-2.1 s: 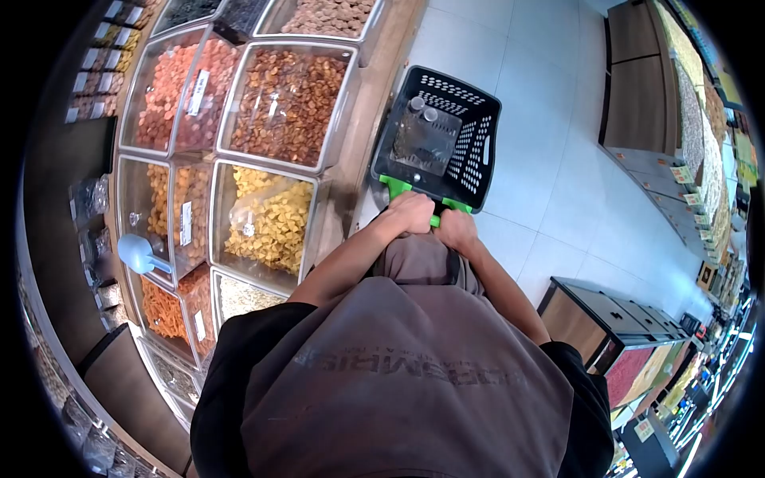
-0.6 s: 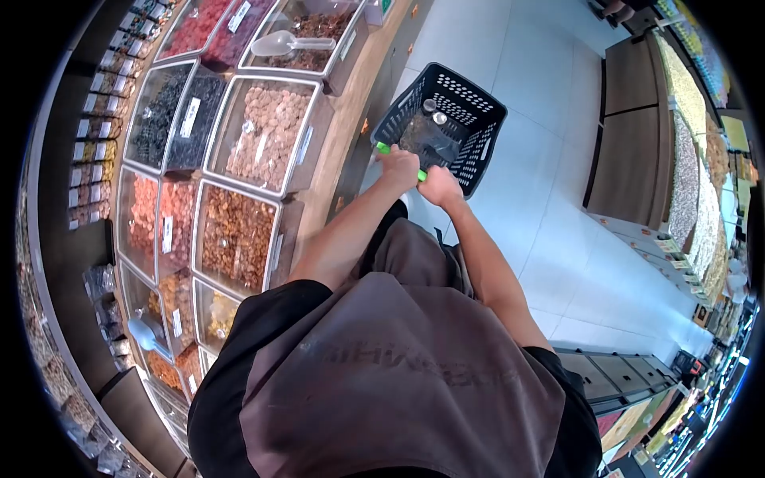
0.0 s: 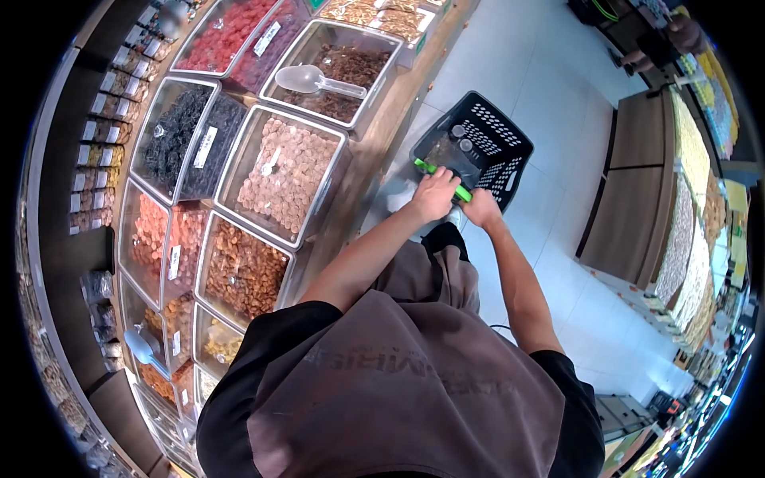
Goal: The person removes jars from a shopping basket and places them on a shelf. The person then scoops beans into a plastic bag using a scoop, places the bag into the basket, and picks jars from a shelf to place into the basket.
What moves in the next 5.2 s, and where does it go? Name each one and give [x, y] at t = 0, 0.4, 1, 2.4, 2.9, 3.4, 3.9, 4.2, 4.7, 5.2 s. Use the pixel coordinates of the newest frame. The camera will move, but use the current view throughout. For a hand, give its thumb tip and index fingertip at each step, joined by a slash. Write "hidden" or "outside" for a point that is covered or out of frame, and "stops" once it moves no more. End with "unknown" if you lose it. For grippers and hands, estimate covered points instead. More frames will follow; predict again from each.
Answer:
black shopping basket with green handle: [473, 149] [475, 134] [477, 126] [487, 86] [495, 82] [492, 82] [488, 83] [489, 87] [479, 95] [479, 95]
left hand: [446, 201]/[454, 183] [471, 192]/[477, 176] [482, 171]/[477, 164] [475, 92]/[470, 74] [469, 60]/[463, 48] [476, 61]/[459, 53] [453, 39]/[445, 30] [458, 40]/[437, 23] [503, 108]/[497, 110] [477, 120]/[473, 122]
right hand: [463, 203]/[471, 202] [490, 193]/[493, 193] [506, 177]/[509, 176] [498, 103]/[505, 108] [469, 71]/[478, 81] [452, 39]/[452, 46] [506, 111]/[510, 116] [548, 129]/[547, 137] [544, 143]/[544, 152] [546, 134]/[547, 140]

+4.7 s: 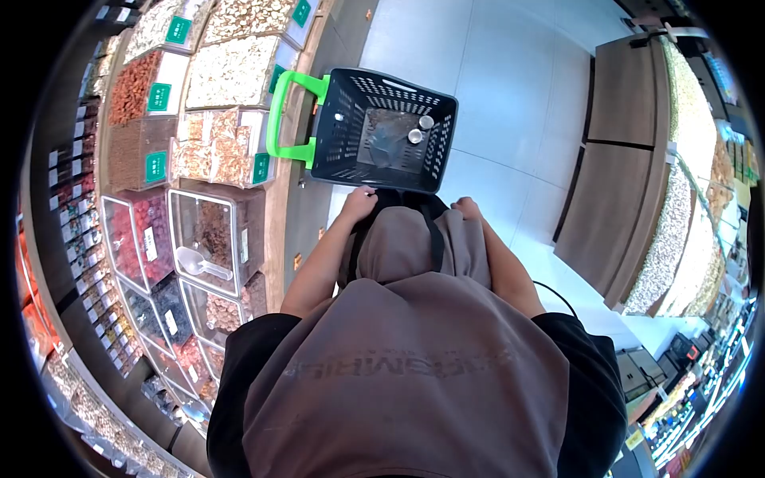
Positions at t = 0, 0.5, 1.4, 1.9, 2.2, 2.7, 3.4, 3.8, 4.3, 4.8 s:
clear jar of dark dried goods: [415, 136] [415, 136] [415, 136] [415, 136] [415, 136] [415, 136] [411, 139] [417, 136] [417, 151] [458, 155]
clear jar of reddish-brown dried goods: [426, 123] [426, 123] [426, 123] [426, 123] [426, 123] [426, 123] [420, 127] [418, 127] [409, 124] [475, 101]
left hand: [375, 198]/[373, 196] [360, 204]/[359, 204] [490, 214]/[486, 213] [481, 190]/[475, 186] [465, 176]/[462, 177] [429, 142]/[428, 144] [411, 141]/[409, 145] [416, 132]/[407, 141] [426, 154]/[411, 156] [438, 167]/[418, 159]
right hand: [450, 204]/[455, 209] [441, 208]/[447, 209] [507, 201]/[507, 193] [494, 174]/[489, 168] [487, 146]/[485, 141] [441, 120]/[444, 114] [421, 132]/[415, 121] [422, 132]/[417, 125] [416, 119]/[403, 119] [484, 101]/[469, 90]

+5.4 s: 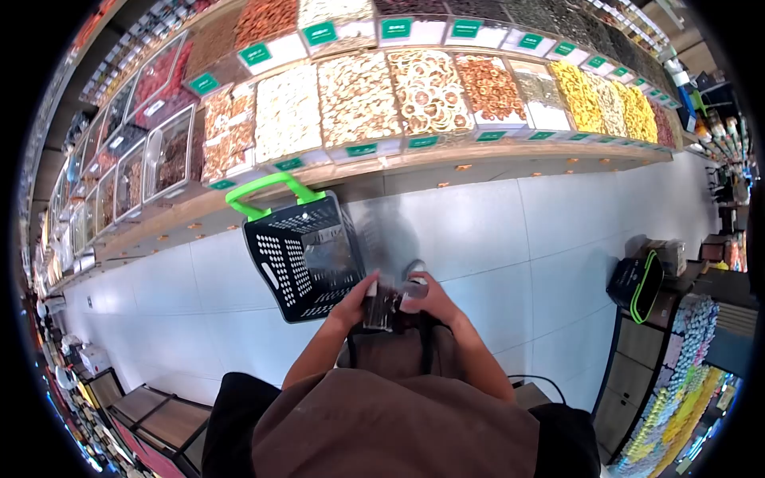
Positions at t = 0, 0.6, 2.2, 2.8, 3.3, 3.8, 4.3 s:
clear jar of dark dried goods: [379, 305] [406, 227] [276, 9] outside outside outside hidden
clear jar of reddish-brown dried goods: [411, 299] [461, 229] outside outside outside outside hidden
left hand: [374, 270]/[391, 286] [377, 186]/[428, 190] outside outside outside outside [189, 141]/[190, 143]
right hand: [406, 302]/[410, 277] [479, 186]/[438, 195] outside outside outside outside outside

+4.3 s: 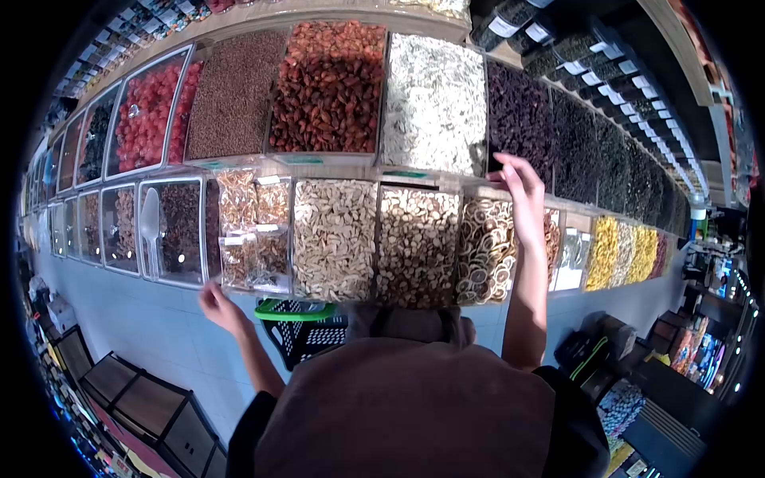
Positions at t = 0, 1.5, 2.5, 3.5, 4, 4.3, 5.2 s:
black shopping basket with green handle: [304, 333] [329, 360] [309, 340] [234, 323] [195, 328] [177, 325] [142, 309]
left hand: [217, 284]/[218, 283] [371, 366]/[375, 372] [367, 391]/[360, 386] [271, 373]/[269, 376] [212, 366]/[216, 368] [189, 363]/[192, 365] [143, 346]/[147, 346]
right hand: [499, 165]/[494, 155] [485, 388]/[480, 386] [369, 387]/[364, 382] [262, 363]/[260, 359] [205, 354]/[205, 350] [182, 351]/[182, 347] [136, 336]/[138, 332]

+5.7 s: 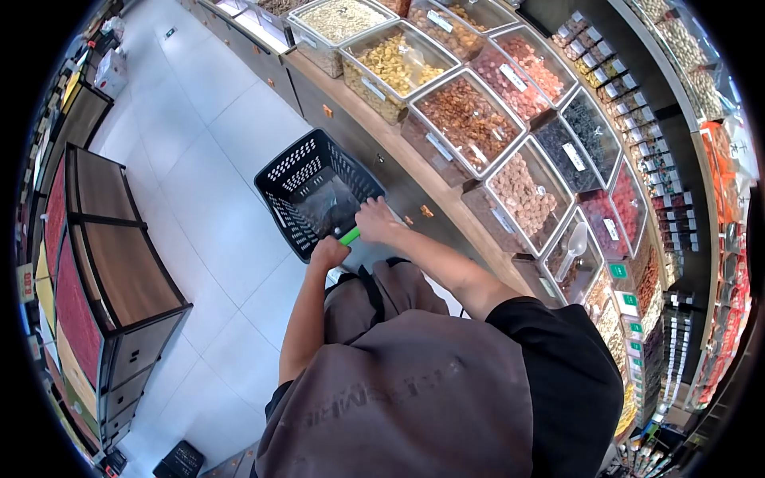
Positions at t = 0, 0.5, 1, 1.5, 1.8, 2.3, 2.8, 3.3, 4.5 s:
black shopping basket with green handle: [318, 194] [292, 156] [270, 107] [258, 89] [241, 79] [224, 69] [219, 56] [227, 50] [196, 41]
left hand: [345, 251]/[337, 251] [310, 214]/[304, 215] [273, 156]/[270, 158] [263, 130]/[260, 133] [253, 114]/[247, 121] [232, 103]/[229, 108] [216, 87]/[213, 91] [215, 86]/[212, 92] [194, 64]/[193, 67]
right hand: [366, 232]/[367, 225] [336, 197]/[339, 191] [298, 135]/[302, 132] [284, 107]/[287, 105] [269, 89]/[272, 86] [245, 77]/[250, 73] [233, 69]/[236, 70] [229, 62]/[233, 65] [208, 48]/[211, 47]

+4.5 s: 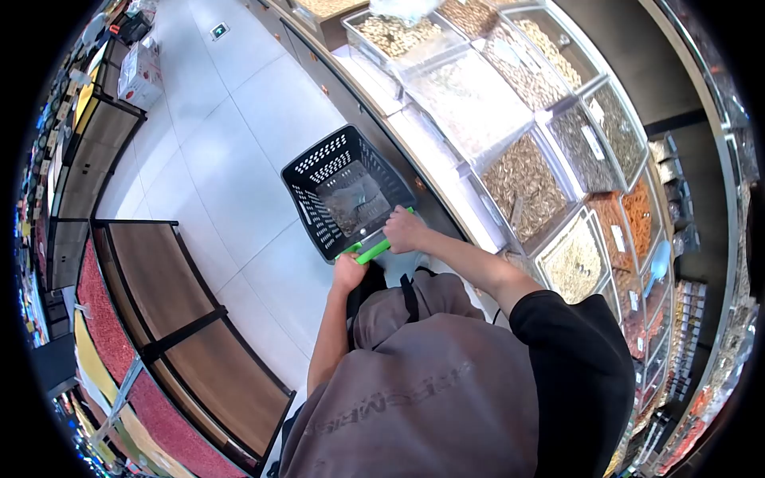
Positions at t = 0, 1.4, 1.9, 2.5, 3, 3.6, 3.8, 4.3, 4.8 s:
black shopping basket with green handle: [348, 194] [301, 93] [285, 85] [255, 69] [249, 53] [250, 41] [246, 20] outside [230, 19]
clear plastic bag: [404, 8] [404, 8] [404, 8] [404, 8] [404, 8] outside outside [232, 14] [239, 35]
left hand: [366, 261]/[361, 261] [303, 150]/[301, 152] [298, 142]/[290, 148] [261, 105]/[258, 110] [244, 80]/[240, 84] [233, 70]/[228, 70] [249, 39]/[245, 36] [224, 38]/[234, 39] [227, 50]/[226, 59]
right hand: [395, 247]/[397, 238] [332, 128]/[335, 127] [324, 117]/[328, 112] [281, 75]/[288, 58] [352, 7]/outside outside outside [232, 24]/[233, 18] [238, 43]/[241, 41]

